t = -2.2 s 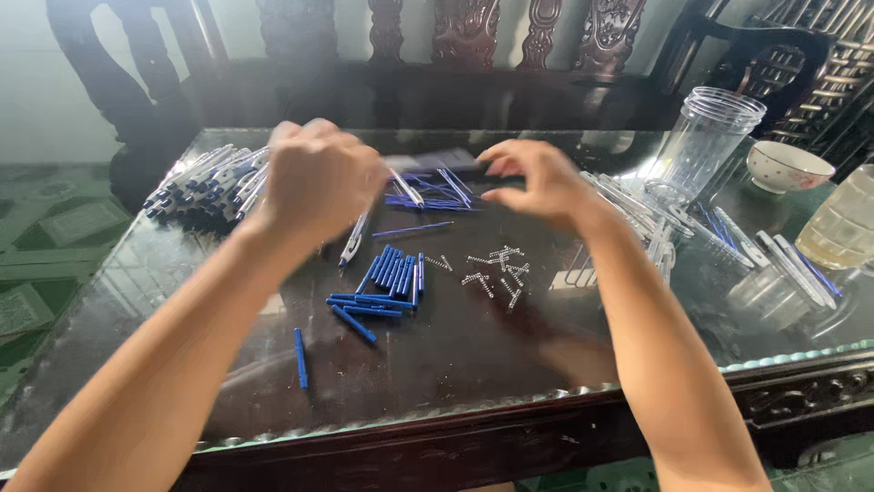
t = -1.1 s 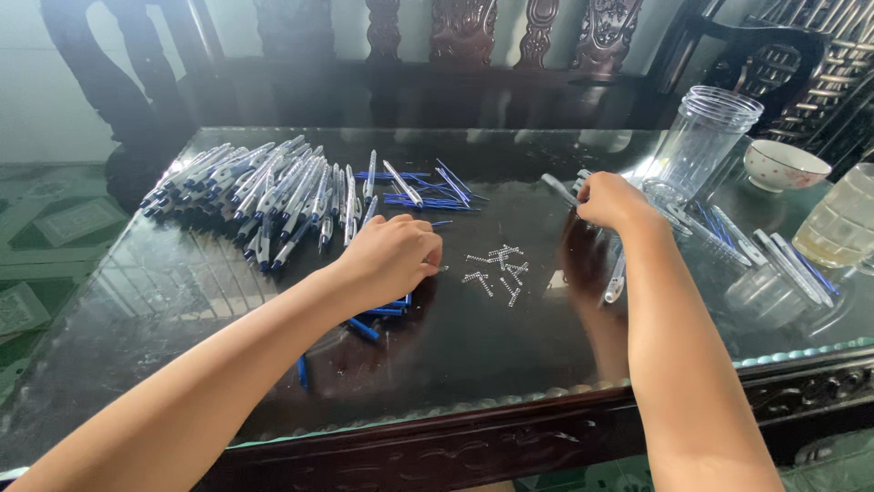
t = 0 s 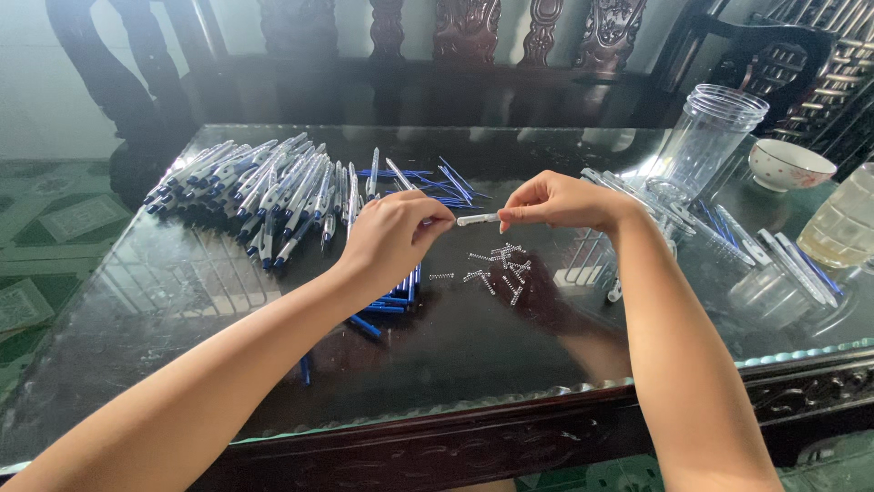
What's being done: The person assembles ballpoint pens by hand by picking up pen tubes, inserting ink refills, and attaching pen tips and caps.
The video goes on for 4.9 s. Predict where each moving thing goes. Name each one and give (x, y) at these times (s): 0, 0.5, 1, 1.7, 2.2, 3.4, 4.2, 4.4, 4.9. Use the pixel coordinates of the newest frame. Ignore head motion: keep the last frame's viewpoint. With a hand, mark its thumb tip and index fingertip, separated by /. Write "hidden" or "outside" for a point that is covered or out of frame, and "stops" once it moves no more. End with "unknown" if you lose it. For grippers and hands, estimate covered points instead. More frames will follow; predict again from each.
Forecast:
white pen barrel: (500, 216) (498, 212) (495, 214) (494, 188) (508, 201) (511, 192) (487, 206) stops
thin blue ink refill: (422, 224) (422, 224) (422, 224) (422, 224) (427, 210) (446, 199) hidden hidden hidden
blue pen plunger cap: (305, 365) (305, 365) (305, 365) (305, 365) (305, 365) (305, 365) (305, 365) (293, 363) (277, 370)
left hand: (444, 222)/(450, 220) (438, 222)/(444, 216) (441, 221)/(445, 218) (399, 225)/(393, 220) (400, 214)/(395, 223) (388, 212)/(399, 213) (318, 331)/(280, 296) (297, 341)/(280, 324) (282, 404)/(316, 373)
right hand: (497, 221)/(496, 228) (498, 213)/(497, 227) (495, 215)/(495, 230) (495, 189)/(473, 189) (500, 196)/(489, 205) (503, 200)/(479, 189) (488, 203)/(452, 199) (490, 201)/(456, 201) (511, 211)/(449, 205)

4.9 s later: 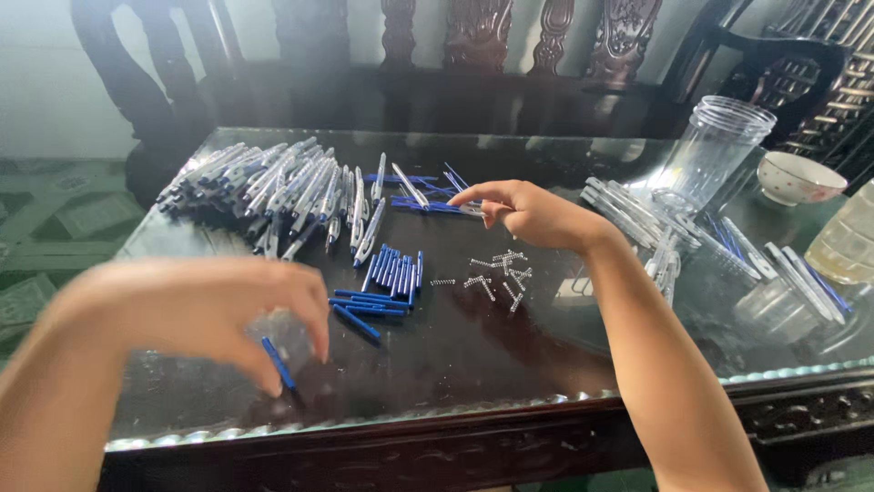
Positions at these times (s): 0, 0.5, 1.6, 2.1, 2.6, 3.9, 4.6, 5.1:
white pen barrel: (489, 212) (478, 210) (476, 214) (475, 211) (468, 216) (448, 201) (419, 203) (305, 242)
blue pen plunger cap: (279, 364) (393, 202) (420, 207) (423, 205) (420, 208) (404, 202) hidden hidden
left hand: (283, 399)/(316, 369) (364, 222)/(364, 226) (395, 205)/(401, 207) (393, 202)/(396, 204) (395, 215)/(396, 214) (399, 209)/(389, 206) (389, 204)/(382, 208) (282, 216)/(281, 225)
right hand: (513, 217)/(452, 210) (478, 208)/(440, 205) (471, 206)/(432, 199) (472, 206)/(432, 197) (469, 215)/(433, 210) (437, 214)/(427, 196) (442, 227)/(431, 176) (598, 219)/(607, 203)

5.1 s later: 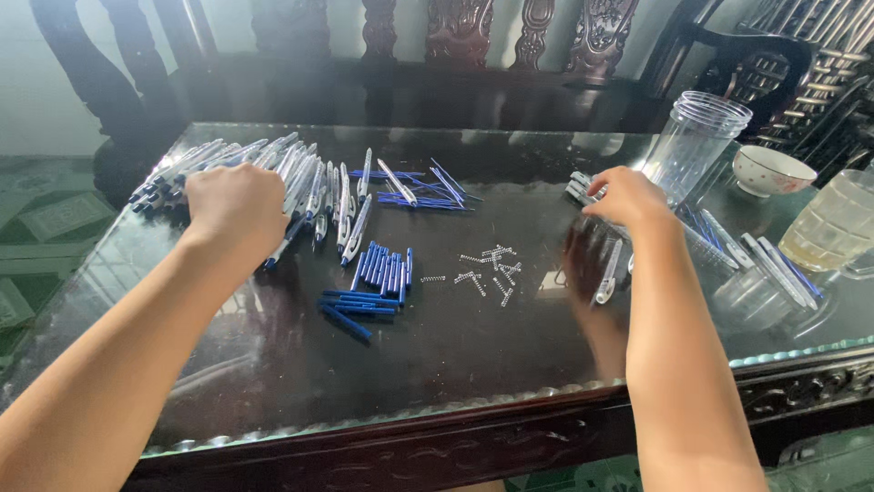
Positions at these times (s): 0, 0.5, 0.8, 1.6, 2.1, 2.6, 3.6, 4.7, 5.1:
white pen barrel: hidden (592, 186) (582, 168) (526, 207) (496, 218) (495, 213) (514, 171) (528, 177) (526, 175)
small metal spring: (433, 279) (433, 279) (433, 272) (461, 268) (471, 217) (468, 212) hidden hidden hidden
thin blue ink refill: hidden hidden hidden hidden hidden hidden (468, 206) (476, 174) (474, 165)
left hand: (262, 213)/(261, 223) (415, 281)/(415, 273) (416, 267)/(415, 264) (449, 275)/(445, 266) (453, 218)/(457, 217) (445, 219)/(452, 216) (445, 205)/(446, 208) (439, 185)/(448, 178) (431, 181)/(445, 169)
right hand: (581, 212)/(589, 196) (593, 210)/(597, 208) (586, 178)/(581, 178) (512, 211)/(498, 203) (492, 223)/(475, 216) (488, 216)/(470, 212) (509, 156)/(498, 174) (512, 173)/(499, 172) (512, 172)/(497, 168)

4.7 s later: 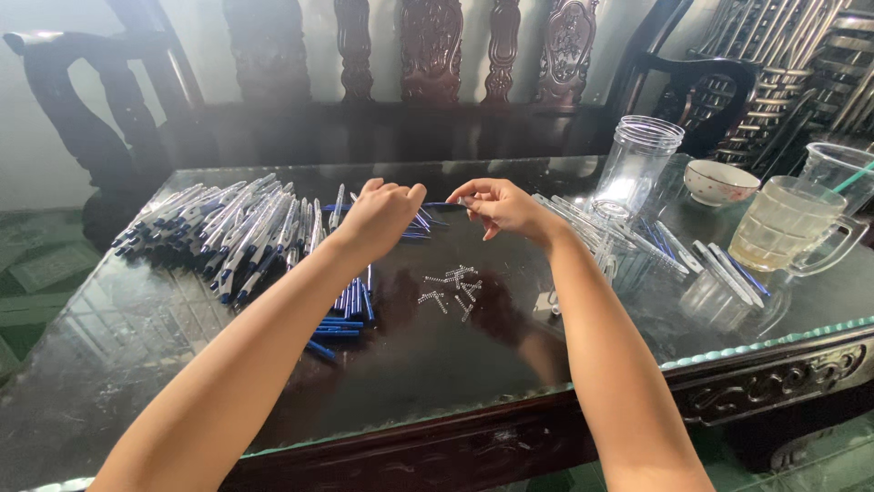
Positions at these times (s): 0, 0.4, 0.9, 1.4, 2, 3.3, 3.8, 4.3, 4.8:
white pen barrel: (478, 204) (476, 202) (479, 203) (468, 206) (464, 216) (466, 219) (466, 208) (455, 201) (460, 191)
blue pen plunger cap: hidden hidden hidden hidden hidden (395, 217) (420, 207) (415, 198) (415, 186)
left hand: (401, 216)/(408, 208) (393, 212)/(405, 201) (402, 211)/(413, 205) (423, 214)/(426, 209) (382, 272)/(351, 273) (379, 223)/(381, 212) (394, 209)/(402, 207) (405, 200)/(393, 202) (397, 185)/(401, 184)
right hand: (462, 200)/(451, 201) (462, 200)/(450, 197) (464, 203)/(450, 198) (451, 214)/(434, 208) (460, 218)/(447, 218) (462, 221)/(444, 221) (456, 214)/(443, 213) (446, 220)/(430, 197) (446, 207)/(441, 192)

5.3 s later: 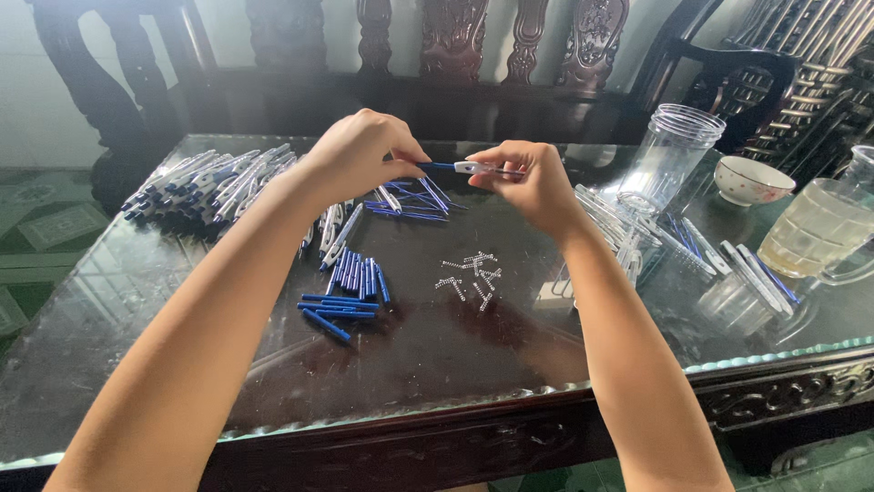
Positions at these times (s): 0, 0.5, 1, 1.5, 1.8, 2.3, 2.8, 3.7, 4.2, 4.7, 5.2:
white pen barrel: (489, 169) (471, 179) (472, 175) (472, 172) (473, 171) (306, 146) hidden hidden hidden hidden hidden
white pen barrel: hidden hidden hidden hidden hidden hidden (569, 196) (504, 209) (486, 226) (482, 219) (483, 219)
small metal spring: hidden hidden hidden hidden (454, 265) (454, 265) (454, 265) (454, 265) (454, 223) (451, 215) (455, 214)
left hand: (418, 172)/(424, 159) (434, 182)/(431, 179) (437, 176)/(431, 188) (445, 149)/(437, 198) (449, 148)/(437, 194) (279, 148)/(291, 156) (280, 159)/(272, 153) (433, 268)/(436, 268) (442, 217)/(430, 224) (444, 209)/(435, 219) (446, 209)/(435, 220)
right hand: (468, 179)/(470, 163) (455, 195)/(453, 175) (452, 186)/(450, 169) (453, 181)/(453, 165) (455, 181)/(458, 165) (520, 201)/(533, 167) (560, 216)/(568, 204) (511, 218)/(500, 211) (493, 235)/(479, 228) stops

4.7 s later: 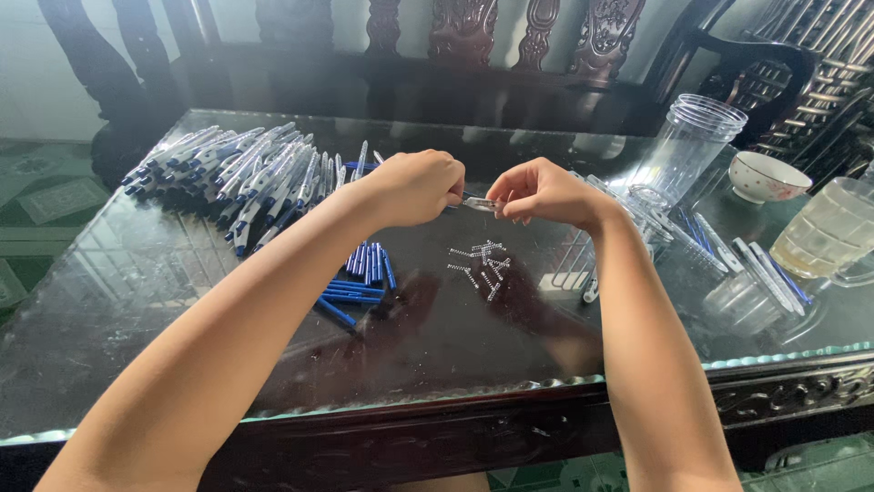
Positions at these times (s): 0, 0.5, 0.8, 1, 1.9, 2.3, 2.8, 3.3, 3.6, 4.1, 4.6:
white pen barrel: (493, 206) (495, 206) (509, 197) (512, 194) (508, 204) (505, 202) (505, 202) (477, 186) (494, 190) stops
thin blue ink refill: hidden hidden hidden hidden (454, 192) (459, 193) (463, 193) (440, 169) hidden hidden hidden
blue pen plunger cap: (389, 269) (389, 269) (389, 269) (389, 269) (389, 269) (389, 269) (389, 269) (389, 269) (389, 269) (390, 271) (396, 245)
left hand: (455, 195)/(445, 204) (457, 194)/(445, 205) (459, 173)/(454, 178) (406, 195)/(407, 187) (404, 185)/(406, 198) (406, 184)/(412, 196) (403, 189)/(411, 200) (441, 177)/(432, 161) (388, 251)/(383, 236) (403, 265)/(385, 259) (389, 250)/(381, 244)
right hand: (502, 217)/(486, 209) (503, 218)/(488, 208) (502, 205)/(485, 195) (497, 198)/(487, 188) (518, 215)/(498, 206) (514, 215)/(494, 204) (517, 213)/(494, 200) (461, 190)/(444, 172) (489, 193)/(467, 181) (497, 194)/(475, 185) (496, 197)/(473, 189)

